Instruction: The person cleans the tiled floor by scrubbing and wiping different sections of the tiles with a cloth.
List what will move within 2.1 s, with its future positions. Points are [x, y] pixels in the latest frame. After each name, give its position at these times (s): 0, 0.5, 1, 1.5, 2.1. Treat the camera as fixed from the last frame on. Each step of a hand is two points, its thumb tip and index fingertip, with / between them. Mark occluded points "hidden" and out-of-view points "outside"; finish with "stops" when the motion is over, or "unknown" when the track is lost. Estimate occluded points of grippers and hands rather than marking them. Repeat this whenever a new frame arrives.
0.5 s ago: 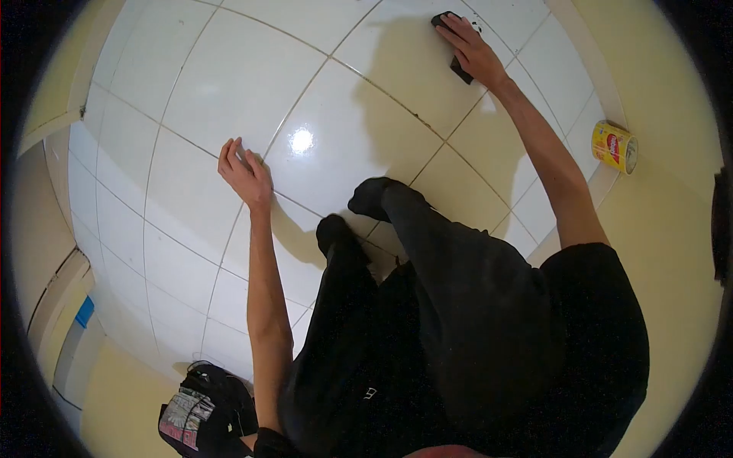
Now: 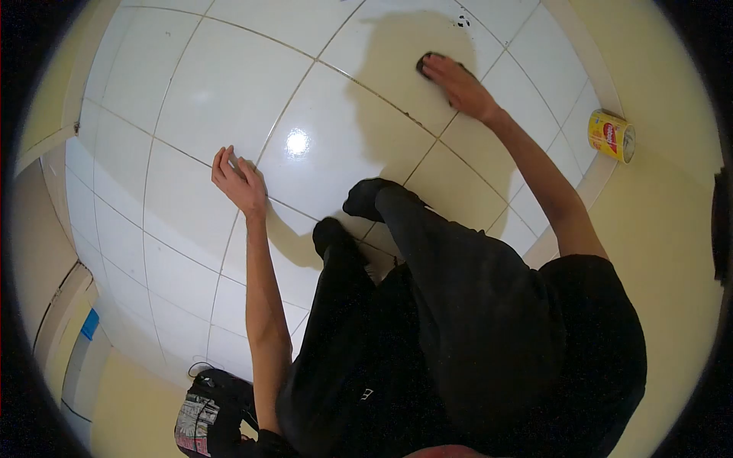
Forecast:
dark cleaning cloth: [438, 73] [455, 76] [519, 189] [495, 130] [498, 81]
right hand: [445, 87]/[428, 65] [462, 73]/[448, 48] [533, 183]/[542, 172] [507, 122]/[519, 109] [514, 73]/[519, 51]

